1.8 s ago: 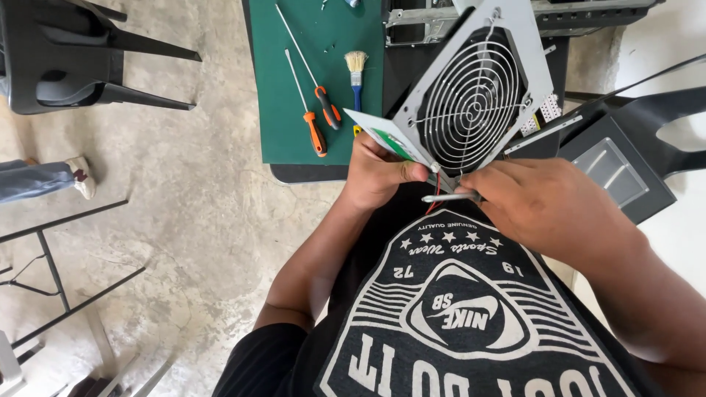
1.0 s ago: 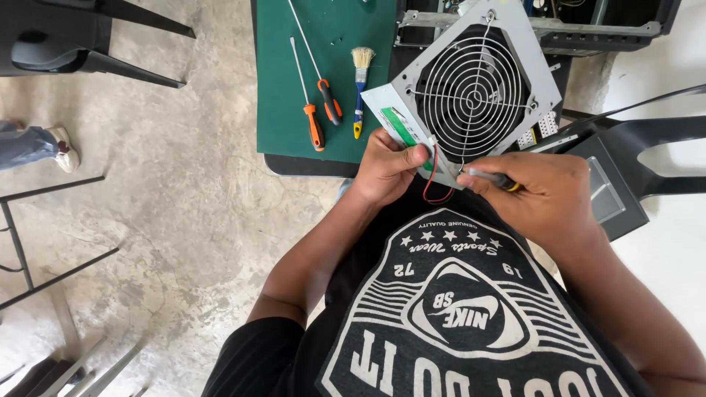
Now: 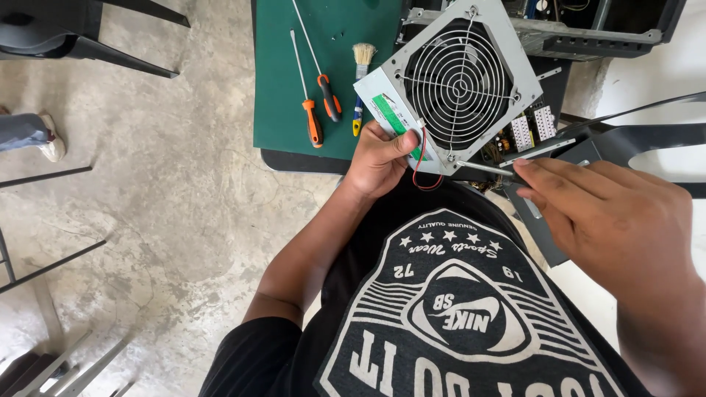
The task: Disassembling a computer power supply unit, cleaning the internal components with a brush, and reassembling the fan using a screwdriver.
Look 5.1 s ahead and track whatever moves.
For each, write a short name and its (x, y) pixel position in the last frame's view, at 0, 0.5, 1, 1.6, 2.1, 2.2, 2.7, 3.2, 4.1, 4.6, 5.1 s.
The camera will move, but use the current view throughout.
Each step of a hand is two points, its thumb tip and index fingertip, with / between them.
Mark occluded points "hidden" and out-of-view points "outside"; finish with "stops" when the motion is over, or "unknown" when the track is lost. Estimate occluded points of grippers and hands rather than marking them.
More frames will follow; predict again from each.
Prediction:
grey power supply cover with fan: (455, 87) (455, 87) (458, 87) (459, 97) (454, 97) (458, 94) (464, 99) (457, 94) (482, 110) (511, 100) (534, 145)
yellow-handled screwdriver: (511, 173) (514, 171) (514, 169) (526, 181) (526, 187) (530, 184) (529, 181) (524, 186) (511, 227) (504, 207) (525, 259)
left hand: (414, 136)/(420, 113) (414, 136)/(420, 112) (419, 137)/(425, 111) (437, 155)/(434, 133) (436, 160)/(432, 139) (439, 162)/(436, 141) (446, 165)/(438, 149) (441, 169)/(435, 154) (424, 195)/(397, 185) (445, 198)/(426, 182) (431, 217)/(415, 202)
right hand: (526, 179)/(521, 167) (528, 172)/(527, 164) (528, 168)/(526, 167) (534, 195)/(539, 165) (517, 212)/(550, 178) (527, 203)/(548, 174) (525, 187)/(547, 176) (512, 203)/(535, 186) (514, 212)/(507, 251) (507, 226)/(509, 198) (487, 238)/(472, 251)

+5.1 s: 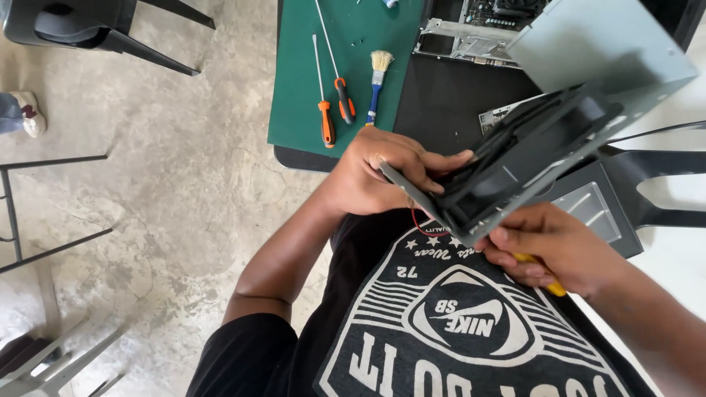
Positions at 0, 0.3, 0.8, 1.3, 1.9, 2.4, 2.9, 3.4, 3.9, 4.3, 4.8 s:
grey power supply cover with fan: (541, 143) (456, 109) (440, 154) (444, 158) (435, 161) stops
yellow-handled screwdriver: (527, 260) (509, 183) (504, 153) (489, 163) (495, 162) (480, 186) (490, 182) (460, 148) (465, 166) (476, 191) (461, 187)
left hand: (438, 206)/(424, 192) (420, 177)/(413, 158) (398, 165)/(413, 155) (408, 157)/(408, 134) (380, 96)/(383, 98) (367, 5)/(361, 9) (367, 24)/(374, 24) (419, 135)/(420, 133) (445, 152)/(445, 155) (460, 187)/(460, 182) (442, 146)/(441, 139)
right hand: (491, 237)/(476, 250) (509, 194)/(496, 198) (500, 131)/(490, 139) (464, 157)/(477, 148) (477, 158)/(493, 147) (469, 189)/(474, 180) (476, 183)/(481, 174) (445, 152)/(448, 144) (447, 160)/(448, 160) (459, 188)/(459, 190) (451, 193)/(456, 194)

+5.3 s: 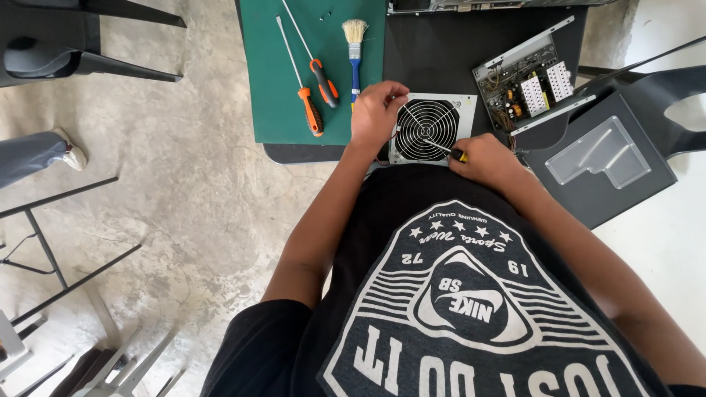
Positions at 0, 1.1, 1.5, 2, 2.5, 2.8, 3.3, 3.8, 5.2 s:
yellow-handled screwdriver: (456, 153) (462, 147) (471, 124) (444, 109) (438, 103) (438, 101) hidden hidden hidden
right hand: (448, 163)/(455, 156) (451, 157)/(457, 149) (461, 147)/(463, 121) (446, 120)/(445, 103) (443, 111)/(439, 106) (444, 108)/(441, 105) (430, 93)/(436, 104) (420, 90)/(433, 93) (419, 90)/(420, 104)

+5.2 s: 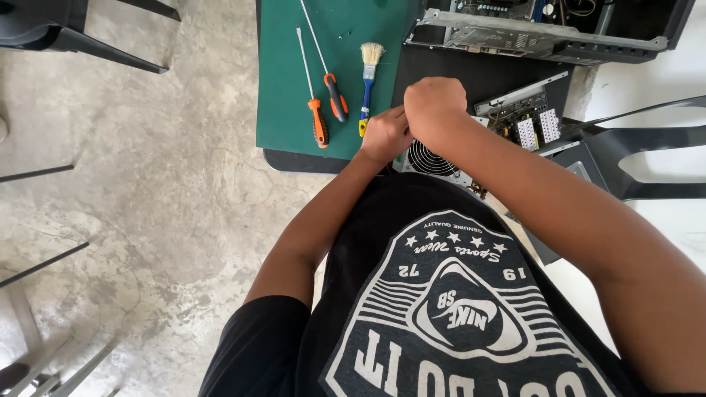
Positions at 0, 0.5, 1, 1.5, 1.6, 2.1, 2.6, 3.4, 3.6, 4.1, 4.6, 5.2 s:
grey power supply cover with fan: (432, 154) (436, 152) (431, 152) (435, 149) (436, 150) (434, 149) (442, 140) stops
yellow-handled screwdriver: hidden hidden hidden hidden hidden hidden (501, 174) (480, 187) (478, 185) (475, 184) (473, 182) hidden
left hand: (415, 122)/(415, 116) (416, 115)/(413, 119) (412, 116)/(409, 120) (419, 121)/(420, 101) (419, 121)/(420, 100) (420, 122)/(419, 107) (447, 178)/(455, 150) (464, 176)/(458, 169) (463, 175)/(459, 169) (460, 174)/(458, 169) stops
right hand: (429, 113)/(430, 126) (436, 109)/(437, 121) (432, 108)/(432, 120) (439, 117)/(436, 118) (437, 118)/(437, 115) (444, 117)/(448, 114) (503, 184)/(506, 168) (485, 197)/(490, 196) (487, 195)/(492, 197) (482, 194)/(488, 199) (479, 190)/(489, 196) (470, 178)/(476, 183)

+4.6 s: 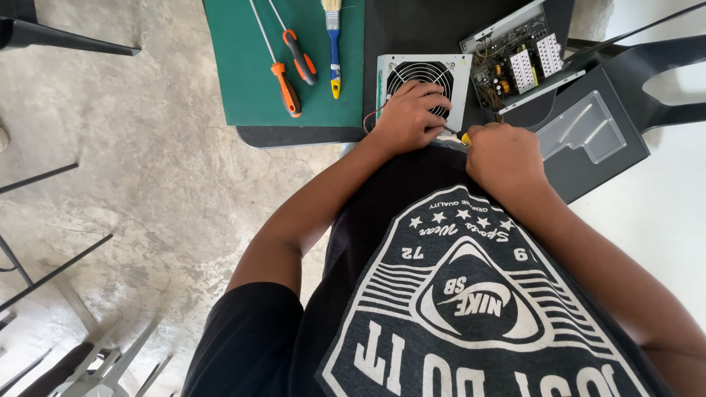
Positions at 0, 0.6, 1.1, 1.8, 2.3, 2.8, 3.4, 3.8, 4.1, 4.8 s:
grey power supply cover with fan: (421, 94) (421, 90) (422, 92) (418, 90) (415, 91) (416, 89) (415, 91) (414, 77) (319, 84) (335, 110)
yellow-handled screwdriver: (462, 137) hidden hidden hidden hidden hidden hidden (502, 116) (452, 105) (371, 24)
left hand: (447, 128)/(445, 125) (444, 128)/(443, 123) (436, 143)/(451, 75) (446, 136)/(451, 65) (445, 139)/(450, 64) (445, 139)/(451, 63) (436, 141)/(452, 64) (421, 131)/(418, 42) (277, 83)/(312, 42) (301, 106)/(318, 93)
right hand: (469, 145)/(482, 150) (457, 133)/(464, 138) (468, 142)/(467, 137) (457, 140)/(454, 144) (443, 144)/(455, 132) (453, 143)/(446, 151) (452, 138)/(453, 138) (490, 123)/(501, 131) (450, 107)/(458, 98) (393, 95)/(386, 102)

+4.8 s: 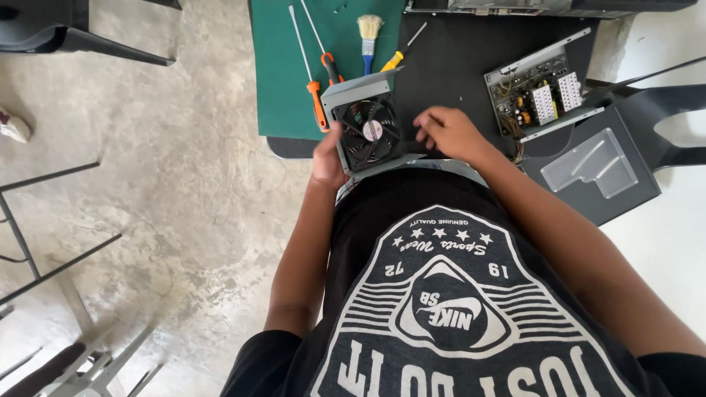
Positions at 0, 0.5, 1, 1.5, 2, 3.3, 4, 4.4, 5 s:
grey power supply cover with fan: (367, 127) (270, 121) (284, 103) (286, 105) (288, 109) (296, 111) stops
blue and yellow paintbrush: (368, 55) (354, 61) (349, 38) (304, 69) (306, 91) (620, 154) outside outside (680, 129)
power supply base with circuit board: (541, 93) (541, 93) (541, 93) (541, 93) (541, 93) (541, 93) (556, 102) (549, 108) (554, 120)
left hand: (339, 120)/(355, 110) (255, 119)/(254, 112) (272, 94)/(259, 90) (284, 106)/(249, 65) (289, 110)/(251, 70) (420, 90)/(413, 77) (555, 77)/(549, 60) (567, 77)/(532, 66) (575, 83)/(557, 76)
right hand: (425, 116)/(417, 123) (361, 68)/(381, 58) (369, 60)/(379, 70) (343, 99)/(344, 87) (342, 110)/(349, 108) (611, 171)/(592, 186) (612, 125)/(604, 121) (655, 145)/(631, 136) (621, 130)/(608, 116)

